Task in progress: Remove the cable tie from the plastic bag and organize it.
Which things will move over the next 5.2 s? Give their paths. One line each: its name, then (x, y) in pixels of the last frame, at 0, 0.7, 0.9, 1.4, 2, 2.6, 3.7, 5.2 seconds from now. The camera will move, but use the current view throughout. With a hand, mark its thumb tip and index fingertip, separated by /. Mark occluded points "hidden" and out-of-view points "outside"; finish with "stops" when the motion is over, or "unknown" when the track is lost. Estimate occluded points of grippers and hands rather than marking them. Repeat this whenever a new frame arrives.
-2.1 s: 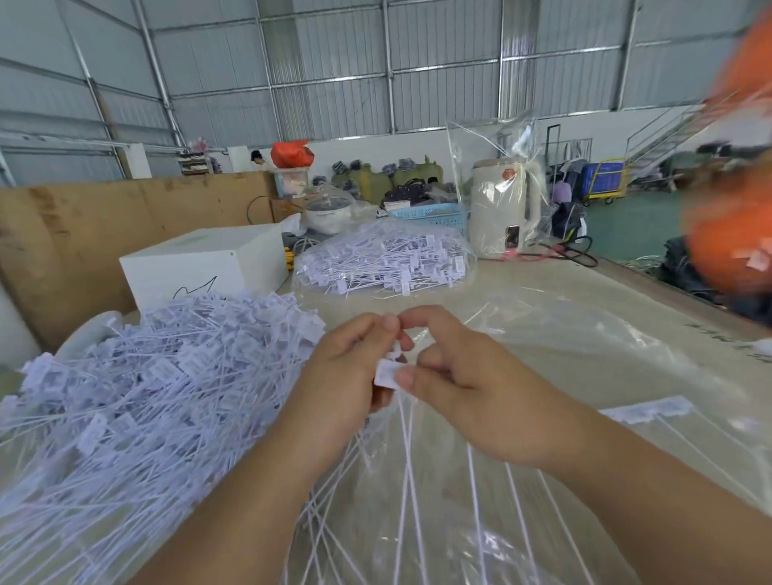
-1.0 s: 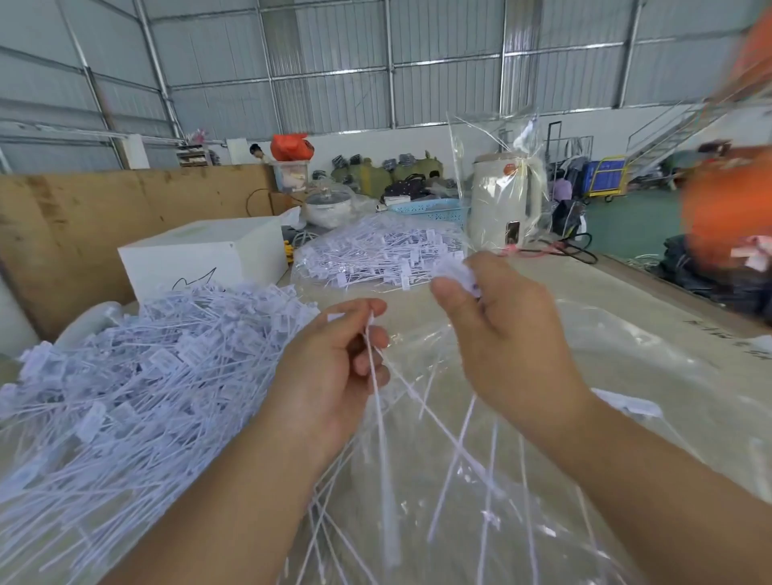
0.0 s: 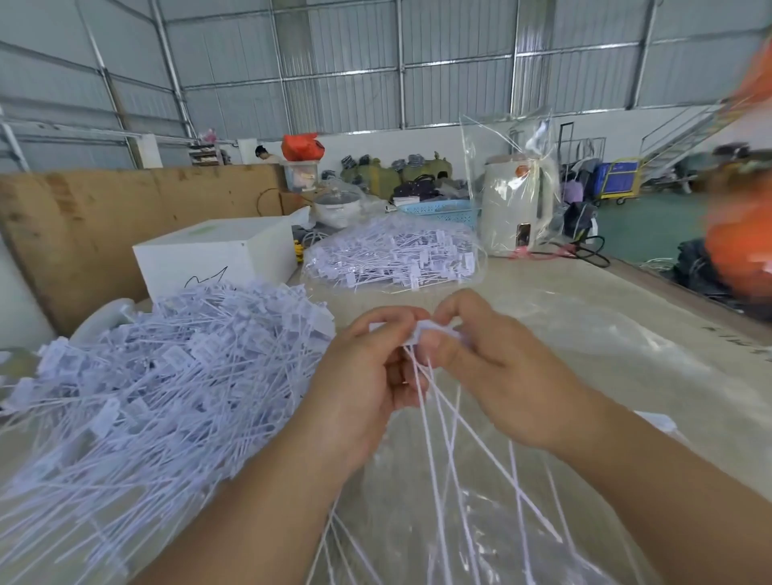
small bunch of white cable ties: (420, 341) (423, 350) (417, 332) (423, 353) (409, 343) (396, 333) (402, 328) (395, 330)
left hand: (413, 315)/(434, 320) (432, 343)/(434, 330) (419, 323)/(425, 313) (440, 331)/(443, 329) (414, 332)/(410, 314) (397, 308)/(390, 298) (393, 307)/(388, 301) (406, 315)/(386, 289)
right hand: (422, 326)/(437, 339) (423, 353)/(489, 372) (420, 322)/(472, 355) (393, 380)/(407, 284) (426, 358)/(480, 382) (416, 336)/(422, 314) (440, 292)/(468, 345) (425, 339)/(449, 364)

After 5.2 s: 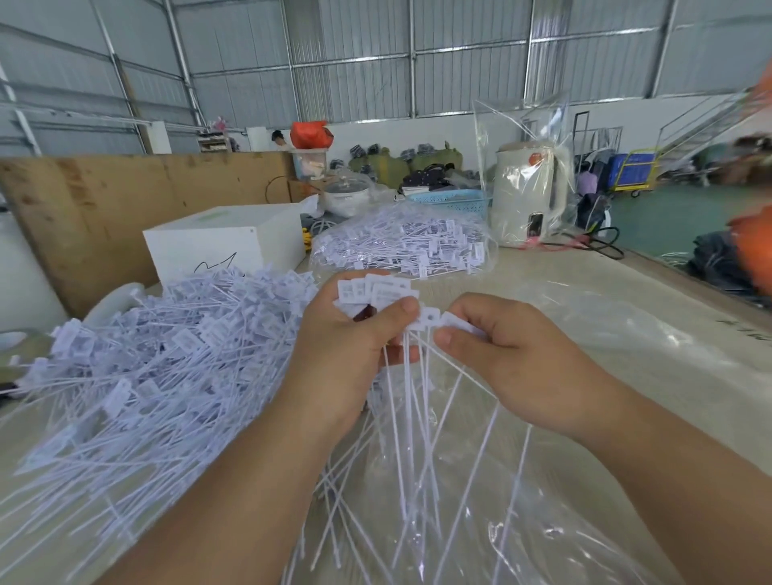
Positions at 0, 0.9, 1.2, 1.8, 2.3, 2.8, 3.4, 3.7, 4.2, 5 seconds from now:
small bunch of white cable ties: (404, 316) (402, 321) (405, 328) (385, 313) (416, 328) (402, 317) (392, 324) (397, 329) (390, 317) (425, 312)
left hand: (415, 302)/(395, 275) (407, 314)/(397, 287) (438, 322)/(402, 291) (394, 295)/(381, 287) (456, 347)/(434, 305) (421, 312)/(395, 269) (425, 314)/(403, 286) (430, 323)/(413, 292) (414, 307)/(410, 295) (448, 360)/(442, 293)
right hand: (434, 326)/(458, 351) (424, 346)/(434, 349) (430, 356)/(465, 379) (439, 306)/(460, 324) (421, 365)/(417, 290) (441, 323)/(481, 353) (435, 342)/(472, 370) (433, 351)/(464, 380) (448, 283)/(467, 330) (433, 299)/(457, 284)

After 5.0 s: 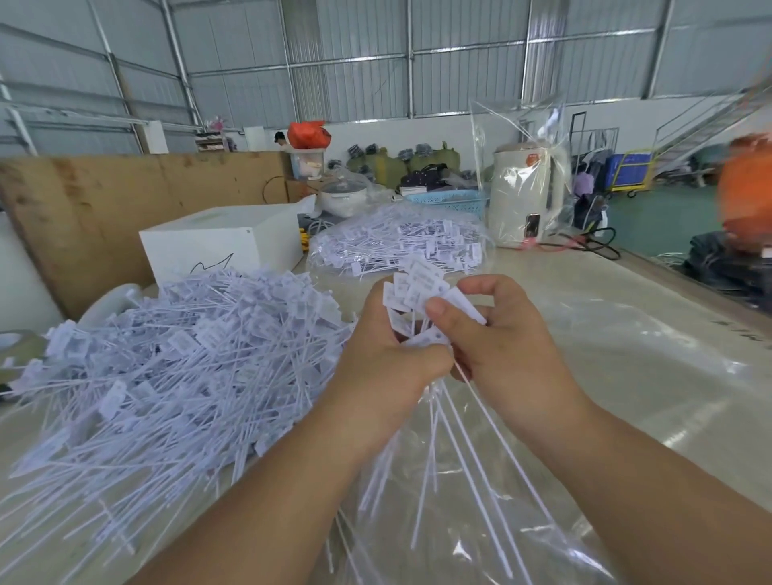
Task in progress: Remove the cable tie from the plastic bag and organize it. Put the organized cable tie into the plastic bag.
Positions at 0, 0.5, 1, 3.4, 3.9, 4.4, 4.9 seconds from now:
small bunch of white cable ties: (422, 314) (391, 294) (389, 293) (391, 327) hidden hidden hidden
clear plastic bag: (603, 386) (603, 386) (603, 386) (537, 348) (552, 347) (561, 344) (548, 362)
left hand: (446, 361)/(440, 294) (431, 319)/(404, 263) (403, 322)/(398, 269) (438, 393)/(485, 336) (452, 394)/(492, 354) (472, 416)/(463, 334) (355, 358)/(296, 346)
right hand: (430, 301)/(454, 285) (411, 323)/(393, 295) (372, 423)/(359, 334) (448, 378)/(464, 371) unknown

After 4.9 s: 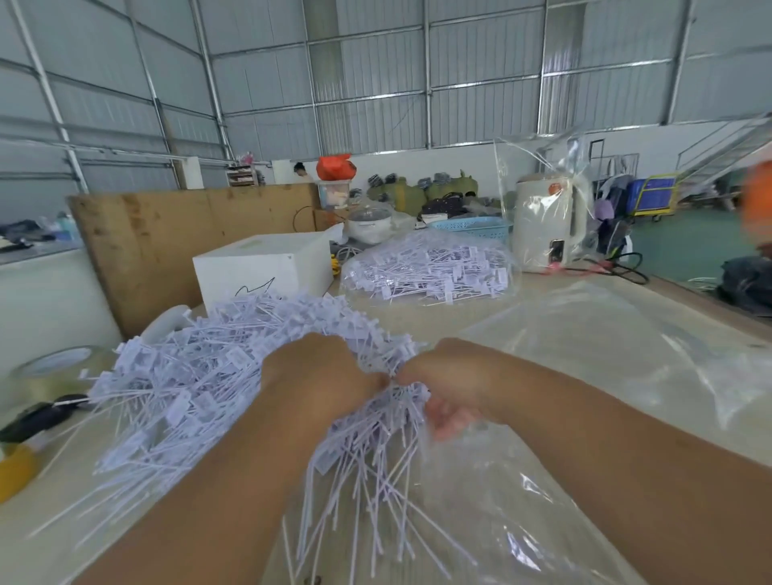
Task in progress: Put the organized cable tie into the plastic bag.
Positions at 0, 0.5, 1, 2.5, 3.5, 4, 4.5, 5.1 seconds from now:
large bunch of white cable ties: (388, 404) (404, 360) (408, 375) (468, 277) (458, 294) (454, 306) (460, 302) (477, 299)
left hand: (396, 374)/(339, 363) (397, 368)/(393, 367) (382, 361)/(378, 362) (419, 304)/(431, 306) (428, 213)/(390, 157) (424, 219)/(421, 209) (406, 206)/(395, 185) (407, 236)/(398, 207)
right hand: (397, 390)/(412, 395) (382, 356)/(388, 387) (393, 381)/(393, 387) (432, 332)/(431, 304) (441, 357)/(438, 361) (413, 372)/(403, 327) (427, 347)/(416, 315) (434, 340)/(435, 333)

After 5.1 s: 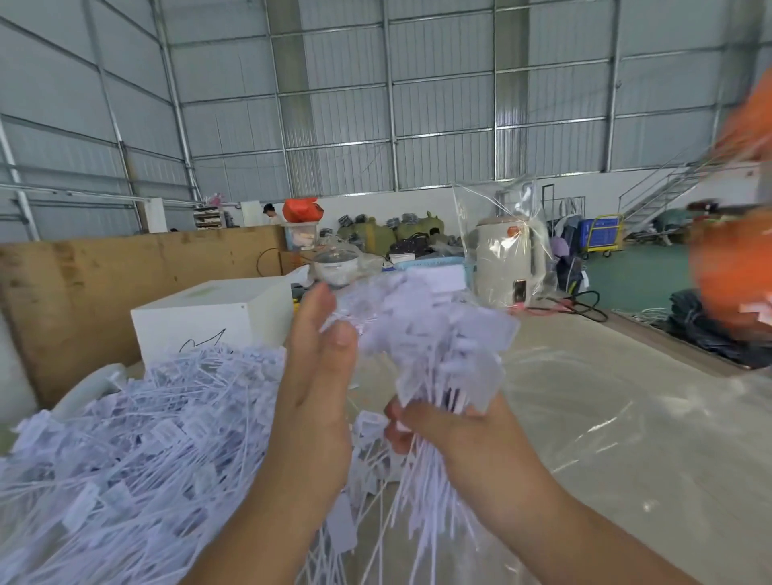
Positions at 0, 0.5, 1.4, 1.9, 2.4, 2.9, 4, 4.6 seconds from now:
clear plastic bag: (597, 446) (597, 446) (597, 446) (597, 446) (597, 446) (597, 446) (619, 441) (613, 447)
large bunch of white cable ties: (434, 362) (449, 356) (443, 372) (441, 351) (425, 382) (449, 346) (537, 477) (489, 512)
left hand: (350, 297)/(344, 262) (479, 531)/(506, 439) (440, 517)/(406, 503) (445, 497)/(445, 500) (461, 473)/(455, 424) (515, 548)/(491, 448) (428, 453)/(423, 461) (447, 377)/(451, 421)
right hand: (388, 411)/(387, 405) (396, 410)/(400, 405) (396, 423)/(401, 425) (390, 399)/(399, 410) (406, 456)/(377, 454) (419, 413)/(443, 432) (598, 569)/(584, 543) (510, 583)/(540, 572)

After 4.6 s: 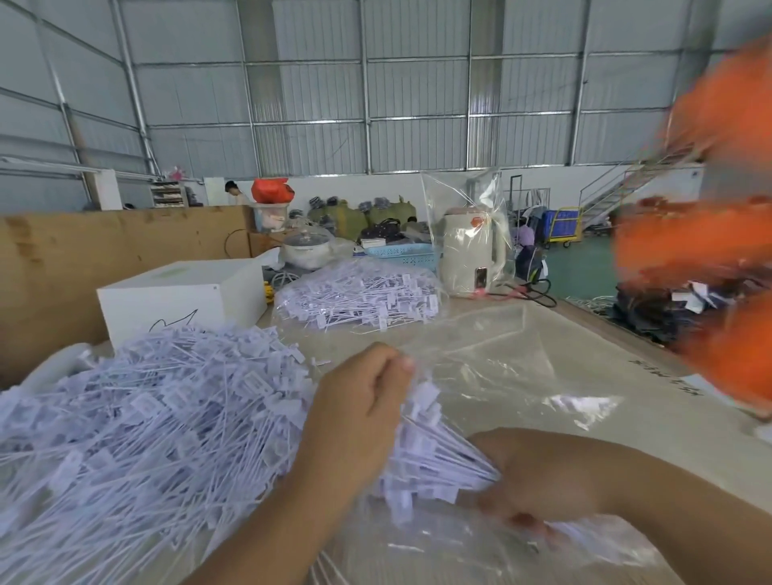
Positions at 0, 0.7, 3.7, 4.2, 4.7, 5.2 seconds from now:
clear plastic bag: (531, 398) (536, 400) (484, 384) (502, 402) (523, 463) (484, 404)
large bunch of white cable ties: (440, 458) (453, 413) hidden (409, 382) stops
left hand: (408, 348)/(411, 385) (387, 412)/(413, 391) (412, 429)/(417, 407) (396, 438)/(388, 425) (418, 448)/(428, 429) (327, 419)/(297, 395)
right hand: (453, 507)/(479, 503) (430, 452)/(431, 451) unknown

